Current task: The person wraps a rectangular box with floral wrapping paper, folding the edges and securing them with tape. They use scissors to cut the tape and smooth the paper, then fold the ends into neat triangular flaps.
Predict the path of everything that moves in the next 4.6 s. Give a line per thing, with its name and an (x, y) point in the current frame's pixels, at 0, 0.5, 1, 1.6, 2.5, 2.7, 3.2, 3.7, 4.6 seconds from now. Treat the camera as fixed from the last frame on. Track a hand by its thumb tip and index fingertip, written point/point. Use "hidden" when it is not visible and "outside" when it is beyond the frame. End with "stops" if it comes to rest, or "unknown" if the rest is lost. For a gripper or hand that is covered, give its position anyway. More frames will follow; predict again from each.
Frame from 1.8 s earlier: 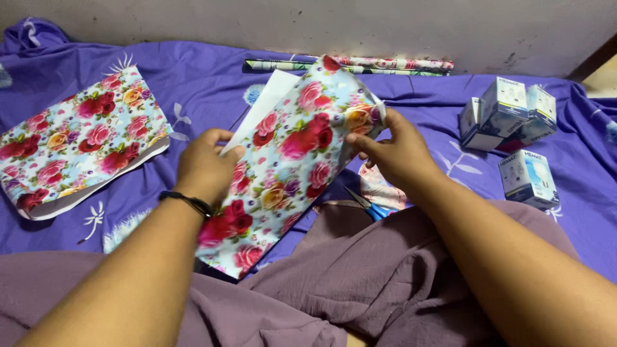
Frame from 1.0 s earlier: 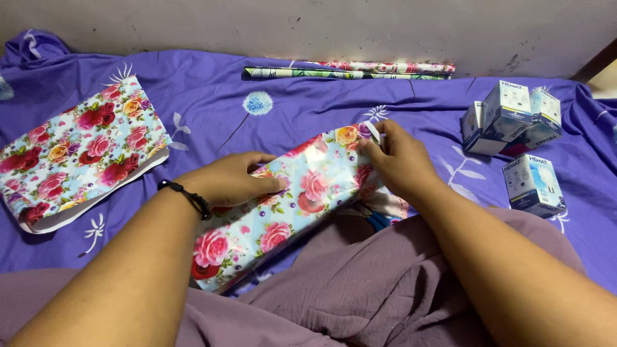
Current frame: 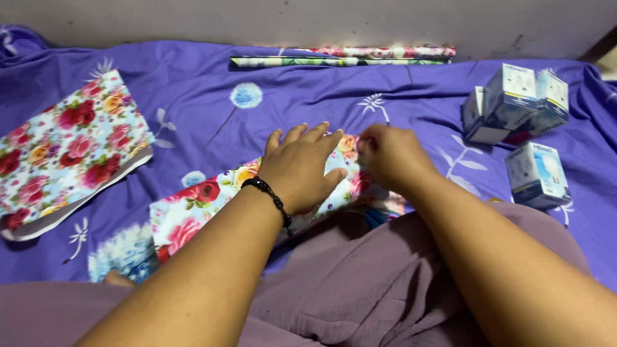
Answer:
floral wrapping paper sheet: (253, 193) (267, 194) (265, 195) (267, 196) (286, 215) (271, 236) (281, 141) (252, 151) (266, 204)
dark blue rectangular box: hidden hidden hidden hidden hidden hidden hidden (257, 146) (281, 180)
left hand: (339, 176)/(338, 132) (362, 180)/(353, 134) (362, 190)/(356, 148) (369, 192)/(358, 139) (312, 203)/(295, 186) (290, 216)/(282, 202) (293, 177)/(284, 91) (298, 219)/(294, 156) (277, 231)/(258, 178)
right hand: (361, 143)/(363, 140) (387, 139)/(387, 150) (360, 160)/(374, 184) (379, 144)/(369, 155) (325, 189)/(330, 163) (321, 231)/(302, 155) (328, 173)/(319, 135) (308, 187)/(308, 138) (302, 221)/(307, 161)

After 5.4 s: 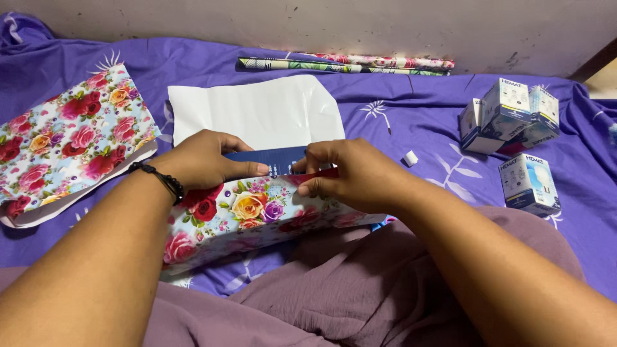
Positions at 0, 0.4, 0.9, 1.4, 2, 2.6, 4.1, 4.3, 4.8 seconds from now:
floral wrapping paper sheet: (268, 188) (266, 175) (266, 172) (267, 159) (259, 142) (265, 144) (266, 185) (266, 199) (277, 197)
dark blue rectangular box: (272, 162) (273, 147) (265, 146) (265, 139) (277, 136) (289, 134) hidden (251, 167) (278, 157)
left hand: (263, 175)/(253, 165) (252, 157)/(248, 157) (257, 168)/(248, 152) (253, 149)/(255, 129) (273, 156)/(277, 143) (274, 160)/(277, 142) (190, 151)/(205, 136) (152, 126)/(137, 97) (282, 204)/(273, 148)
right hand: (300, 192)/(317, 184) (299, 171)/(318, 167) (290, 163)/(309, 156) (291, 150)/(304, 147) (283, 121)/(271, 85) (269, 82)/(268, 73) (296, 187)/(279, 155) (296, 160)/(282, 144) (297, 139)/(286, 126)

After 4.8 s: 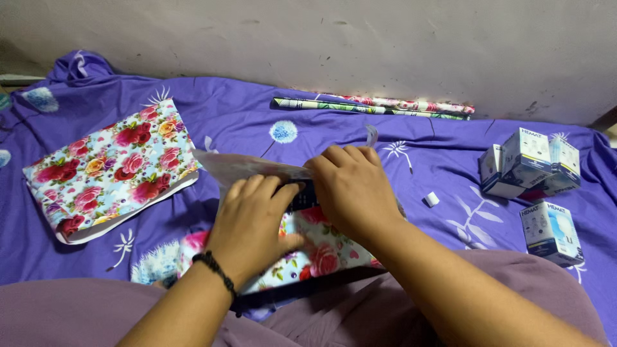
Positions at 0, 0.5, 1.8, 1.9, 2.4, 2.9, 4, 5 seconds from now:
floral wrapping paper sheet: (301, 236) (305, 213) (308, 208) (310, 208) (312, 211) (314, 211) (309, 209) (309, 194)
dark blue rectangular box: (303, 196) (300, 188) (308, 180) (312, 179) (307, 178) (302, 179) (295, 175) hidden
left hand: (304, 243)/(299, 188) (303, 217)/(283, 147) (307, 214)/(300, 122) (308, 213)/(297, 121) (309, 215)/(292, 124) (307, 209)/(272, 127) (299, 197)/(272, 132) (285, 162)/(288, 165)
right hand: (322, 182)/(312, 169) (330, 163)/(335, 148) (388, 178)/(382, 172) (391, 181)/(387, 181) (387, 189)/(389, 188) (376, 199)/(367, 200) (329, 178)/(339, 125) (308, 231)/(301, 215)

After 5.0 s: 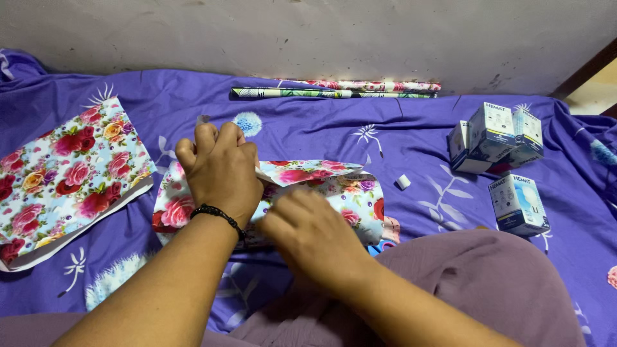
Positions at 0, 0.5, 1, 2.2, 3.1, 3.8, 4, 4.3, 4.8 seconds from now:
floral wrapping paper sheet: (275, 193) (269, 196) (265, 199) (285, 208) (264, 212) stops
left hand: (248, 160)/(251, 163) (246, 175)/(252, 170) (250, 208)/(249, 202) (262, 210)/(266, 211) (220, 190)/(229, 174) (193, 192)/(197, 204) (193, 187)/(188, 194) (176, 181)/(180, 172) (184, 185)/(190, 175)
right hand: (275, 232)/(266, 216) (269, 240)/(257, 205) (270, 231)/(258, 205) (353, 177)/(364, 194) (254, 241)/(260, 180) (262, 239)/(263, 191) stops

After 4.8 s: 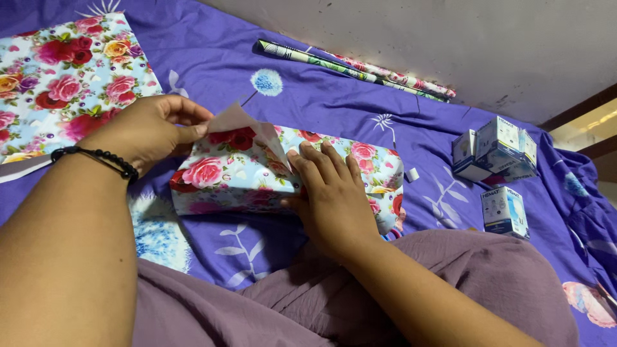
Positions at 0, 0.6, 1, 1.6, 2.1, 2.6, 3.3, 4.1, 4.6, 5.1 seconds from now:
floral wrapping paper sheet: (287, 172) (289, 171) (290, 171) (290, 172) (293, 172) (296, 173) (290, 172) (291, 175) (292, 172) (301, 172)
left hand: (203, 130)/(209, 121) (162, 110)/(167, 100) (217, 121)/(215, 135) (196, 131)/(192, 120) (206, 122)/(184, 89) (288, 175)/(286, 140) (210, 105)/(206, 126) (225, 147)/(222, 115) (252, 131)/(253, 123) (299, 194)/(288, 148)
right hand: (284, 202)/(295, 154) (285, 202)/(294, 153) (287, 200)/(295, 152) (291, 197)/(293, 151) (293, 196)/(294, 155) (299, 189)/(297, 152) (292, 195)/(294, 154) (291, 198)/(293, 158) (306, 173)/(311, 160) (312, 150)/(316, 147)

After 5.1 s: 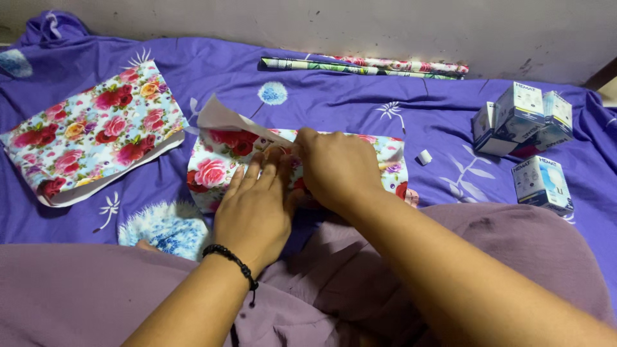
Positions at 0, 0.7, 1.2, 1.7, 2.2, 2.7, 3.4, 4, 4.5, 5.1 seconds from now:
left hand: (296, 192)/(283, 151) (285, 188)/(272, 154) (286, 188)/(273, 129) (216, 115)/(189, 120) (200, 150)/(198, 149) (276, 194)/(299, 140) (280, 178)/(300, 153) (281, 180)/(304, 155) (284, 174)/(301, 153) (282, 166)/(297, 146)
right hand: (304, 150)/(309, 148) (308, 163)/(312, 159) (287, 187)/(308, 172) (296, 184)/(300, 164) (302, 186)/(300, 163) (311, 182)/(305, 158) (388, 132)/(396, 147) (386, 143)/(373, 144) (403, 144)/(398, 141) (340, 159)/(345, 113)

